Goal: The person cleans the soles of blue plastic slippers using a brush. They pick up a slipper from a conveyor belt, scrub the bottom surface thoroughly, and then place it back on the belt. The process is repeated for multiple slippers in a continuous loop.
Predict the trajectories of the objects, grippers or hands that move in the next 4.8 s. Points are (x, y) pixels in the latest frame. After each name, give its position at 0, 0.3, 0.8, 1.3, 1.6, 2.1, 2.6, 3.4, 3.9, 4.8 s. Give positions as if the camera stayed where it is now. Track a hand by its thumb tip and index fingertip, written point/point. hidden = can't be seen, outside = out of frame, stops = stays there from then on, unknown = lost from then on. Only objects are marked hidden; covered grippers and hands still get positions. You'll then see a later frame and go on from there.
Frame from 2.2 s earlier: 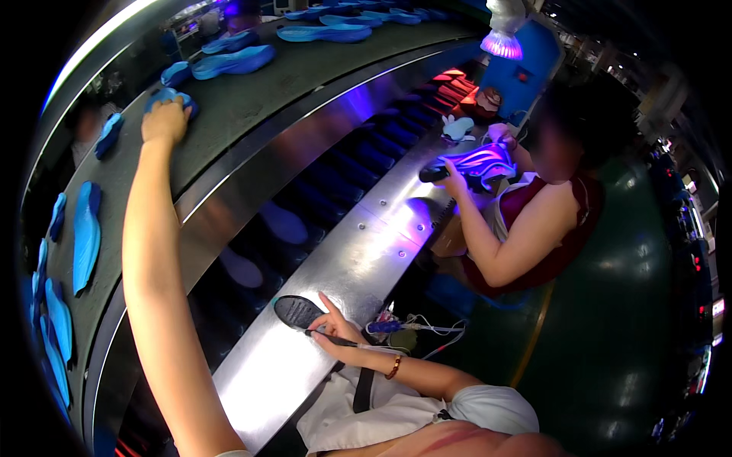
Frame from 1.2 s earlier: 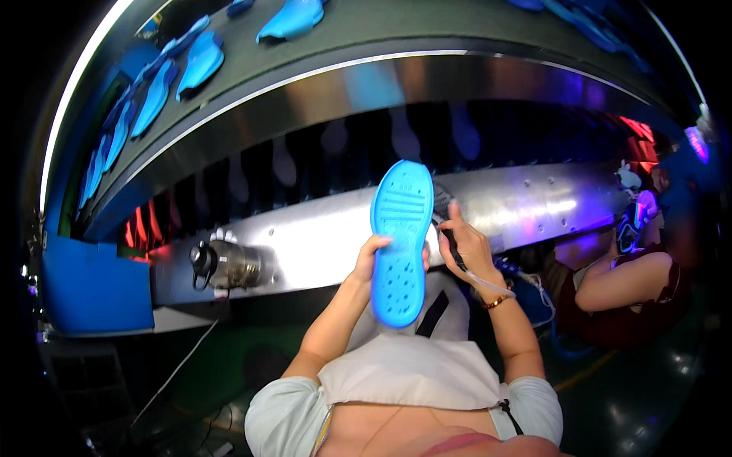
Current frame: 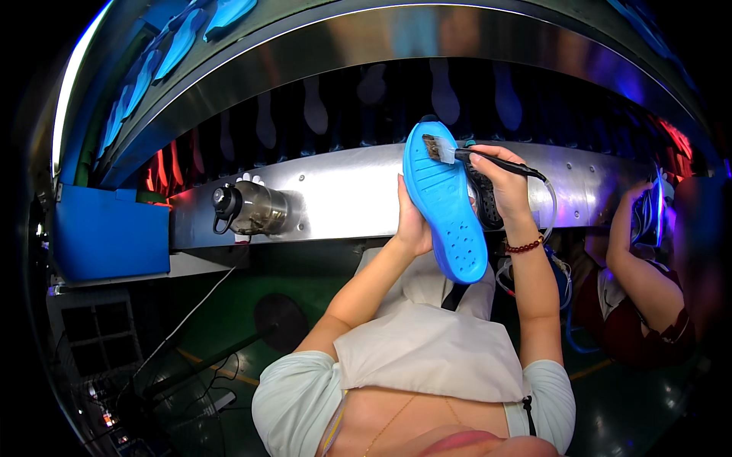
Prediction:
blue slipper sole: (445, 202) (438, 200) (444, 212) (422, 178) (389, 162) (376, 145) (455, 140) (443, 208) (387, 181) (380, 173)
black-handled brush with tube: (483, 159) (456, 193) (478, 192) (493, 208) (486, 212) (497, 231) (482, 230) (513, 243) (488, 218) (467, 246)
left hand: (397, 175)/(461, 175) (399, 176)/(443, 173) (398, 175)/(462, 180) (360, 167)/(430, 152) (329, 165)/(409, 137) (306, 149)/(395, 111) (391, 167)/(430, 153) (407, 184)/(426, 197) (347, 150)/(402, 141) (310, 155)/(390, 132)
right hand: (472, 157)/(470, 149) (448, 195)/(448, 181) (465, 196)/(460, 186) (481, 214)/(476, 199) (475, 225)/(471, 208) (487, 246)/(484, 229) (478, 233)/(470, 216) (499, 250)/(489, 239) (482, 225)/(478, 208) (463, 252)/(455, 238)

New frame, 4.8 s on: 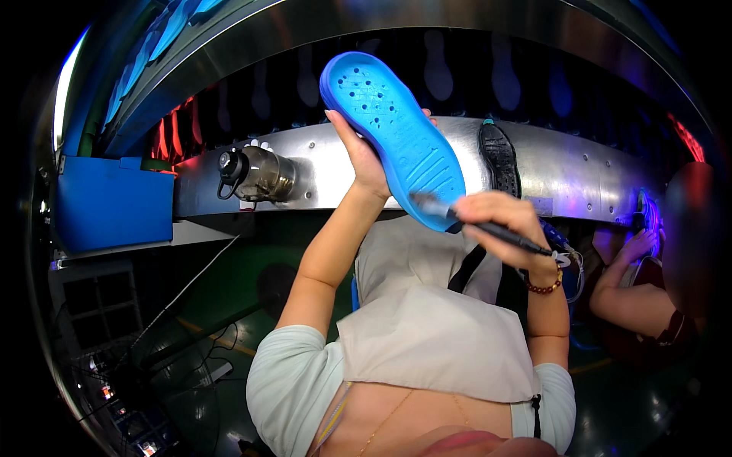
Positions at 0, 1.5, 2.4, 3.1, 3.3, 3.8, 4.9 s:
blue slipper sole: (395, 142) (483, 172) (443, 162) (455, 149) (453, 152) (406, 18) outside
black-handled brush with tube: (480, 224) (477, 244) (529, 201) (525, 153) (486, 160) (551, 184) (536, 196)
left hand: (322, 120)/(408, 101) (440, 135)/(464, 146) (414, 140)/(427, 146) (422, 145)/(449, 147) (424, 143)/(447, 145) (329, 12)/outside outside
right hand: (476, 229)/(469, 215) (474, 243)/(462, 233) (513, 208)/(503, 193) (511, 144)/(510, 130) (474, 159)/(482, 138) (575, 188)/(551, 177) (552, 198)/(539, 189)

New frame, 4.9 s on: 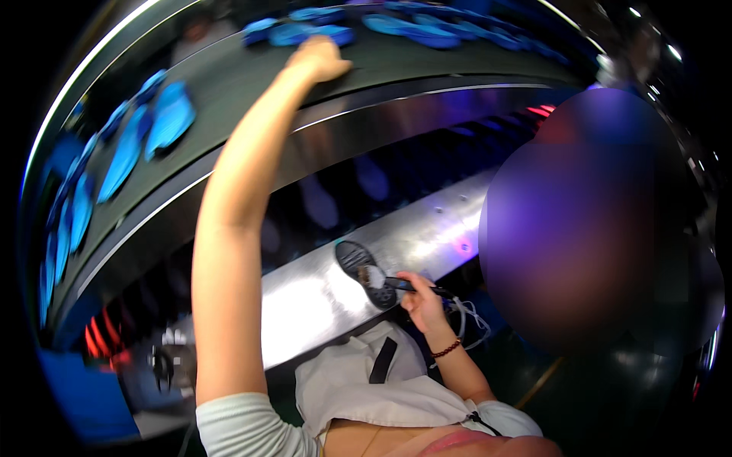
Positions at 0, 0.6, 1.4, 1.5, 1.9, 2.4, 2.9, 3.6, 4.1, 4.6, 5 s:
blue slipper sole: (311, 34) (313, 32) (250, 156) (242, 223) (298, 333) (296, 333) (300, 330) stops
black-handled brush with tube: (400, 283) (374, 274) (399, 276) (396, 277) (390, 283) (390, 285) (389, 283) (386, 287) (383, 285) (392, 285) (400, 285)
left hand: (344, 62)/(323, 45) (324, 42)/(311, 33) (201, 261)/(219, 230) (210, 311)/(234, 275) (293, 345)/(312, 328) (282, 341)/(308, 326) (287, 337)/(313, 324) (289, 338)/(315, 323) (289, 338)/(315, 324) (276, 327)/(310, 319) (273, 327)/(307, 320)
right hand: (415, 275)/(400, 275) (379, 264)/(365, 267) (408, 270)/(396, 265) (407, 271)/(396, 266) (395, 276)/(386, 272) (397, 278)/(387, 275) (399, 276)/(388, 274) (395, 280)/(384, 279) (391, 277)/(380, 278) (399, 278)/(386, 275) (392, 285)/(388, 274)

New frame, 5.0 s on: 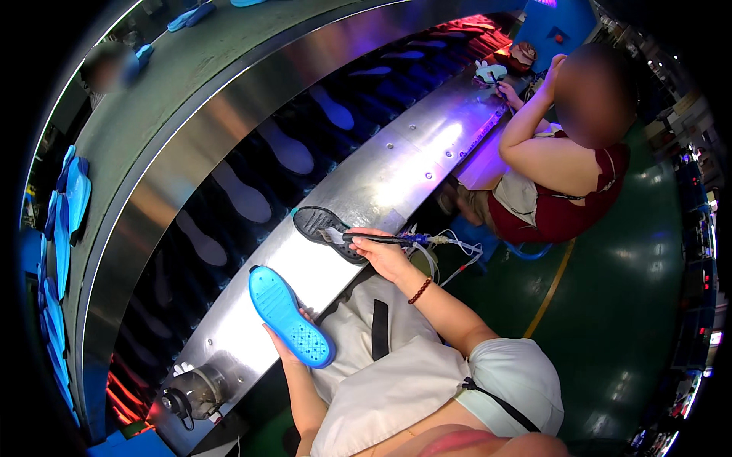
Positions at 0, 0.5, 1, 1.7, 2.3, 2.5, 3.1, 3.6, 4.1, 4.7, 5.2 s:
blue slipper sole: (291, 316) (269, 282) (308, 272) (310, 271) (310, 280) (293, 281) (292, 274) (242, 279) (209, 285) (221, 250) (300, 245)
black-handled brush with tube: (366, 238) (343, 243) (339, 231) (305, 262) (310, 234) (309, 278) (324, 282) (338, 294) (334, 291) (316, 280) (348, 310)
left hand: (262, 324)/(292, 304) (235, 303)/(263, 272) (262, 287)/(310, 250) (271, 282)/(301, 252) (258, 288)/(308, 255) (245, 293)/(288, 258) (242, 289)/(283, 248) (209, 307)/(252, 246) (183, 326)/(203, 253) (209, 315)/(239, 249) (260, 286)/(289, 263)
right hand: (357, 240)/(351, 230) (340, 249)/(328, 237) (336, 231)/(327, 225) (291, 265)/(284, 252) (299, 247)/(290, 236) (298, 291)/(288, 283) (317, 289)/(302, 281) (328, 301)/(313, 298) (339, 298)/(323, 292) (325, 285)/(311, 278) (346, 324)/(328, 321)

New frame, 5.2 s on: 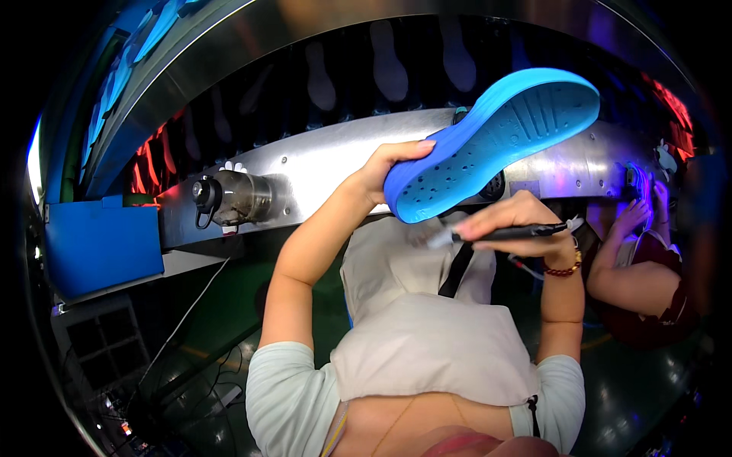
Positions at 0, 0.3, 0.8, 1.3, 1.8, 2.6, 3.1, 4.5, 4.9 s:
blue slipper sole: (489, 142) (472, 183) (448, 169) (395, 143) (402, 161) (378, 118) (409, 100) (476, 177) (457, 175)
black-handled brush with tube: (494, 234) (518, 231) (515, 208) (515, 213) (472, 257) (484, 223) (478, 206) (511, 220) (527, 209)
left hand: (424, 143)/(457, 147) (442, 165)/(457, 179) (395, 146)/(422, 155) (330, 115)/(400, 108) (353, 124)/(424, 117) (304, 97)/(386, 66) (353, 126)/(402, 96) (445, 151)/(456, 167) (421, 151)/(434, 165)
right hand: (478, 244)/(469, 228) (501, 239)/(488, 226) (508, 218)/(499, 206) (500, 217)/(496, 198) (456, 246)/(453, 236) (481, 227)/(474, 212) (479, 212)/(472, 196) (505, 232)/(486, 226) (523, 218)/(511, 203)

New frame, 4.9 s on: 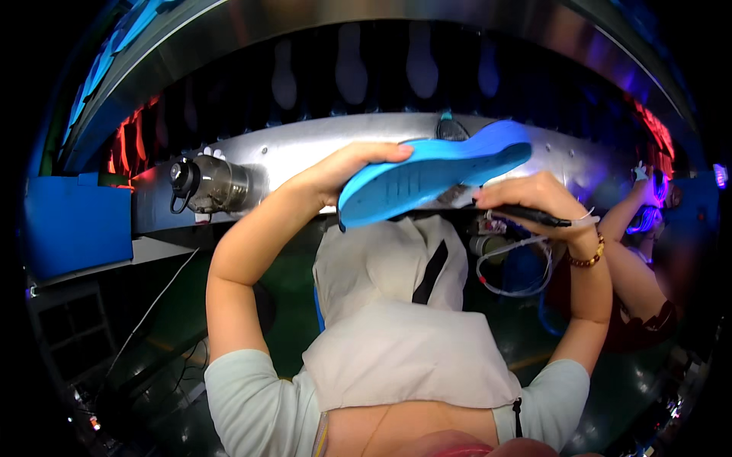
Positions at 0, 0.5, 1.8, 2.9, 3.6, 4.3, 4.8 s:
blue slipper sole: (435, 175) (441, 164) outside stops
black-handled brush with tube: (506, 209) (519, 143) (534, 200) (548, 183) (538, 181) (526, 183) (539, 190)
left hand: (410, 148)/(417, 163) (407, 145)/(434, 156) (468, 399)/(493, 405) (488, 429)/(516, 419) (481, 409)/(502, 395) (472, 417)/(499, 407) (421, 394)/(436, 380)
right hand: (501, 218)/(491, 203) (511, 135)/(510, 128) (529, 191)/(519, 185) (545, 174)/(536, 171) (536, 175)/(527, 171) (520, 178)/(512, 174) (528, 181)/(518, 176)

